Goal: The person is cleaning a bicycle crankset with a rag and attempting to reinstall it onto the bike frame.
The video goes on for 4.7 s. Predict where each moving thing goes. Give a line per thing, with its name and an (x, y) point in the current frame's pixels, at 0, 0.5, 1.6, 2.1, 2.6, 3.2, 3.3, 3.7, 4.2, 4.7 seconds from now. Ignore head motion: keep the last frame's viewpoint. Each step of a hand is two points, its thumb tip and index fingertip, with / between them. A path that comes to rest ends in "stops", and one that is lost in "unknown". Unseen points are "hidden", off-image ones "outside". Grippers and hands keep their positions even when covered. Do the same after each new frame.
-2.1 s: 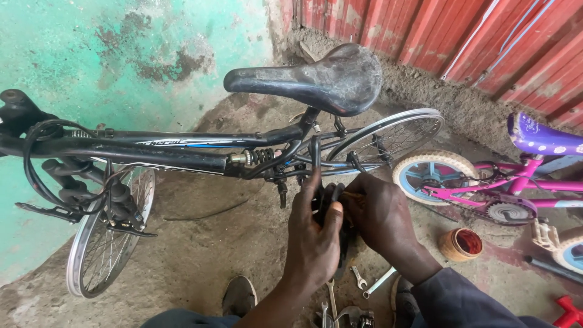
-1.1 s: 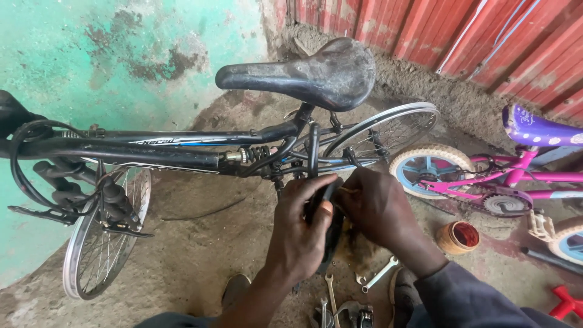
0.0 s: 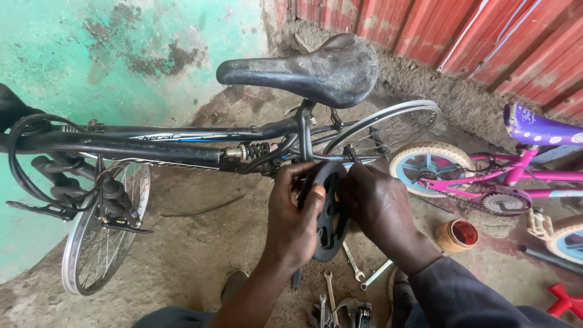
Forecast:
black bicycle crankset: (326, 208) (322, 194) (314, 191) (310, 191) (312, 193) (313, 192) (314, 192) (309, 198) (312, 192) (317, 185)
dirty yellow-brown rag: (360, 244) (354, 256) (333, 246) (341, 243) (337, 238) (336, 234) (334, 243) (333, 227) (317, 282) (345, 204)
left hand: (323, 190)/(319, 170) (330, 207)/(327, 171) (323, 198)/(312, 175) (313, 199)/(303, 172) (314, 197)/(302, 175) (321, 199)/(308, 178) (315, 193)/(304, 174) (298, 180)/(289, 168) (305, 185)/(293, 164) (310, 193)/(298, 165)
right hand: (344, 194)/(349, 188) (360, 197)/(356, 197) (338, 203)/(330, 197) (350, 192)/(347, 183) (337, 210)/(332, 203) (336, 203)/(332, 202) (333, 205)/(335, 206) (331, 212)/(324, 207) (328, 223)/(325, 224) (318, 239)/(310, 233)

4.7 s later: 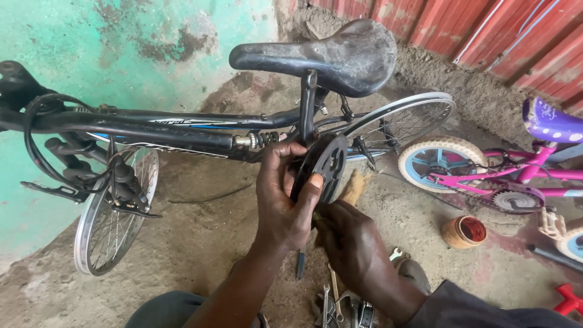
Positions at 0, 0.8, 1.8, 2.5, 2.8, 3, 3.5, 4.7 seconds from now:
black bicycle crankset: (324, 171) (334, 186) (318, 156) (301, 156) (297, 155) (297, 155) (308, 168) (304, 172)
dirty yellow-brown rag: (351, 193) (393, 221) (378, 216) (395, 218) (406, 214) (387, 191) (350, 192) (379, 229)
left hand: (316, 180)/(305, 151) (292, 165)/(306, 147) (302, 188)/(312, 141) (285, 181)/(304, 159) (277, 181)/(299, 158) (280, 181)/(299, 159) (302, 188)/(322, 177) (285, 189)/(298, 176)
right hand: (322, 228)/(314, 222) (374, 176)/(363, 184) (408, 176)/(409, 158) (421, 189)/(419, 186) (425, 173)/(413, 184) (428, 160)/(411, 165) (347, 238)/(336, 219) (430, 172)/(416, 159)

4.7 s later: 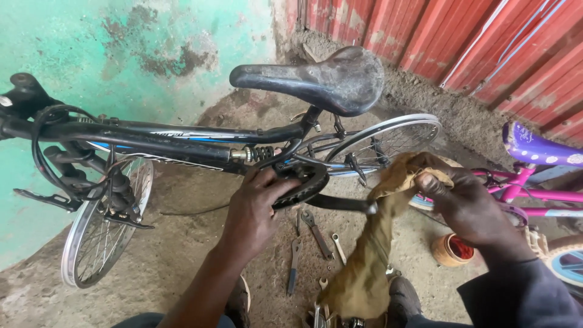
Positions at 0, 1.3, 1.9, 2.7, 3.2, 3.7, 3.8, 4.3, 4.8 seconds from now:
black bicycle crankset: (302, 185) (333, 172) (332, 173) (322, 156) (312, 165) (309, 163) (308, 163) (301, 166) (299, 167)
dirty yellow-brown rag: (373, 241) (408, 219) (330, 247) (328, 254) (350, 221) (329, 230) (325, 228) (332, 254) (331, 242)
left hand: (284, 200)/(297, 188) (323, 191)/(335, 179) (319, 177)/(325, 163) (303, 172)/(312, 154) (273, 164)/(289, 153) (278, 165)/(283, 155) (272, 167)/(284, 156) (272, 170)/(291, 163) (272, 168)/(277, 161)
right hand: (421, 188)/(408, 175) (335, 196)/(335, 189) (330, 201)/(323, 187) (318, 203)/(312, 192) (364, 170)/(354, 160) (323, 197)/(322, 189) (322, 203)/(321, 192) (319, 207)/(320, 203) (328, 222)/(320, 213)

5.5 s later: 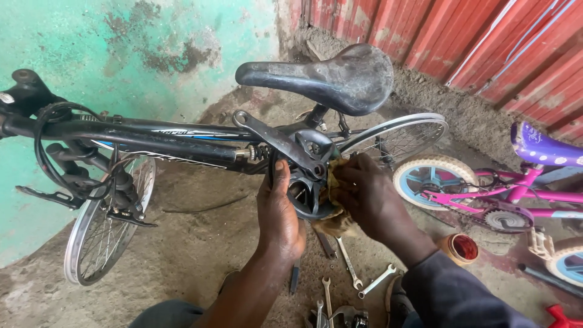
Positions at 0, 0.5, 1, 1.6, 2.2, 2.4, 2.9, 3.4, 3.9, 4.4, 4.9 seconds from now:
black bicycle crankset: (308, 169) (310, 173) (310, 184) (317, 195) (314, 198) (309, 199) (317, 202) (312, 204) (309, 203) (311, 195) (325, 206)
dirty yellow-brown rag: (337, 210) (345, 222) (366, 220) (350, 220) (360, 233) (359, 225) (346, 249) (344, 244) (342, 239) (404, 226) (358, 224)
left hand: (276, 169)/(281, 161) (275, 164)/(282, 163) (277, 163)/(285, 163) (305, 176)/(311, 185) (308, 178)/(312, 188) (303, 177)/(307, 189) (315, 184)/(316, 203) (310, 180)/(313, 201) (290, 169)/(296, 179) (277, 165)/(281, 164) (289, 175)/(293, 176)
right hand: (339, 185)/(333, 174) (330, 200)/(340, 184) (378, 188)/(372, 179) (353, 201)/(346, 196) (348, 197)/(346, 199) (346, 203)/(346, 206) (343, 201)/(345, 203) (341, 208)/(335, 213) (352, 208)/(335, 206) (379, 180)/(376, 172) (342, 206)/(335, 200)

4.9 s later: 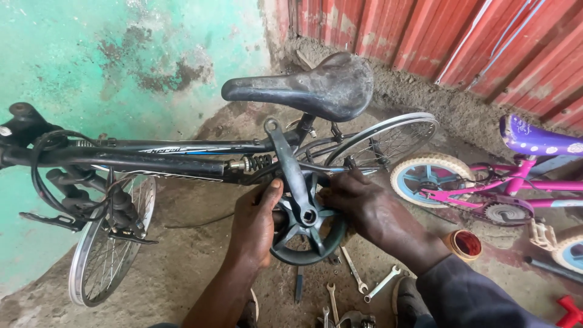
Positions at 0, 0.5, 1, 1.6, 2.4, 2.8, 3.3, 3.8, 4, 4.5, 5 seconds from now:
black bicycle crankset: (306, 214) (310, 214) (331, 230) (294, 215) (327, 260) (313, 289) stops
dirty yellow-brown rag: (344, 228) (370, 271) (369, 248) (351, 287) (332, 327) (332, 327) (332, 327) hidden hidden hidden hidden
black and blue bicycle: (227, 159) (227, 159) (227, 159) (227, 159) (227, 159) (207, 165) (222, 164) (235, 157) (231, 158) (230, 154) (225, 157)
left hand: (277, 183)/(283, 182) (299, 187)/(306, 196) (317, 204)/(317, 216) (286, 209)/(282, 220) (268, 170)/(267, 175) (197, 159)/(202, 131) (193, 132)/(209, 122) (264, 147)/(257, 144) (308, 233)/(293, 210) (259, 155)/(247, 133) (267, 151)/(239, 151)
right hand: (330, 211)/(323, 205) (326, 199)/(323, 194) (354, 182)/(351, 177) (321, 237)/(320, 235) (333, 267)/(330, 270) unknown

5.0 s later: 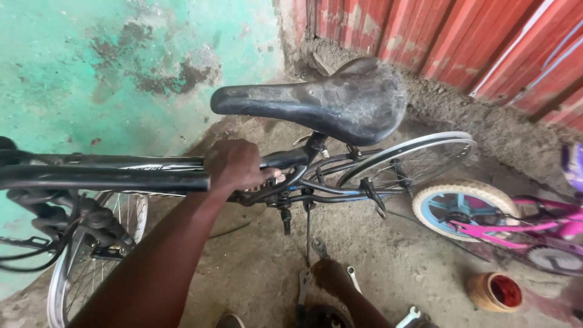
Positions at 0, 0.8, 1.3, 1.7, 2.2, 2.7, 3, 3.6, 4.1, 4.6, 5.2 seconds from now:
black and blue bicycle: (228, 178) (233, 182) (237, 181) (238, 185) (238, 182) (236, 180) (234, 182) (236, 182) (237, 180) (237, 185) (248, 177)
bicycle kickstand: (308, 233) (316, 223) (324, 227) (336, 213) (335, 223) (315, 242) (308, 235) (317, 234) (323, 229) (322, 234) (318, 235)
left hand: (277, 173)/(244, 171) (275, 175)/(240, 174) (277, 176)/(242, 174) (276, 172)/(249, 174) (277, 170)/(250, 173) (279, 174)/(243, 175) (280, 175)/(245, 177) (282, 177)/(246, 176) (283, 176)/(251, 171) (283, 176)/(248, 176) (282, 173)/(257, 171)
right hand: (320, 275)/(316, 275) (317, 239)/(315, 250) (320, 251)/(321, 263) (364, 218)/(373, 218) (344, 233)/(353, 229) (281, 302)/(280, 293) (301, 258)/(302, 254) (322, 252)/(314, 253) (335, 244)/(327, 256) (327, 252)/(333, 255) (371, 250)/(370, 251)

